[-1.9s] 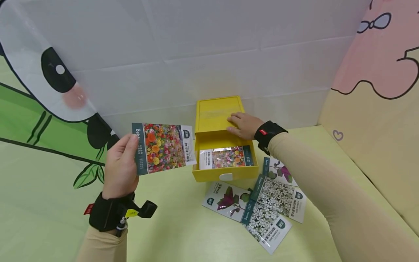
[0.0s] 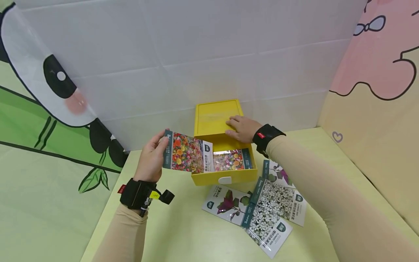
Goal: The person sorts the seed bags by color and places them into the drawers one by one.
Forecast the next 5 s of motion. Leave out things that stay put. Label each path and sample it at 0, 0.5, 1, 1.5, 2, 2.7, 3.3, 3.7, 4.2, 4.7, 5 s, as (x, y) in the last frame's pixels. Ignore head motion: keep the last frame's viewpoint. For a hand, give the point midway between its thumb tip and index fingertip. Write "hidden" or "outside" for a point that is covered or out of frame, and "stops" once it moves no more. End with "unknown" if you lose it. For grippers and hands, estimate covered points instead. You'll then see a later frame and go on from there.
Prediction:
seed packet with multicolored flowers: (189, 154) (192, 157) (195, 158) (200, 159) (204, 159) (210, 159) (215, 159) (218, 159) (220, 159) (221, 160) (224, 161)
left hand: (162, 132) (166, 136) (170, 141) (175, 143) (178, 144) (183, 146) (188, 147) (190, 147) (192, 148) stops

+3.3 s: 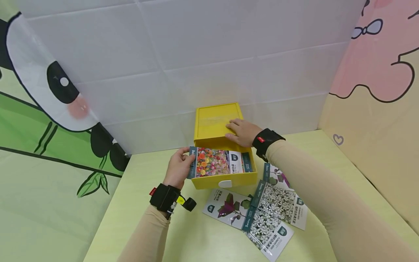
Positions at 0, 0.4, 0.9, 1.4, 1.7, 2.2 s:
seed packet with multicolored flowers: (215, 162) (217, 162) (220, 162) (220, 163) (224, 164) (224, 164)

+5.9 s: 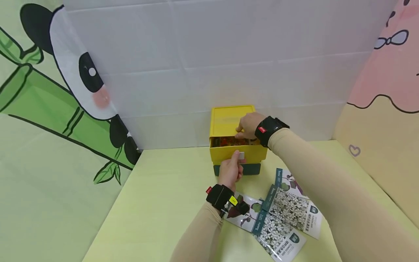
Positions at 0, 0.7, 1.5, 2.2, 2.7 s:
yellow drawer with white handle: (238, 149) (238, 141) stops
left hand: (236, 156) (237, 144) (236, 142) stops

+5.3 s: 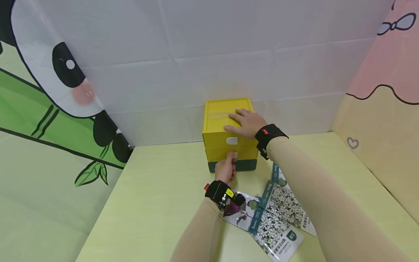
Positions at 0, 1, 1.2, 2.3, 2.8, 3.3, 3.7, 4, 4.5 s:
yellow drawer with white handle: (232, 154) (231, 155) (231, 154) (233, 158) (233, 161) (234, 164) (234, 167) (235, 169) (235, 172)
left hand: (230, 156) (230, 156) (230, 156) (231, 164) (232, 169) (232, 177) (233, 182) (233, 188) (234, 194)

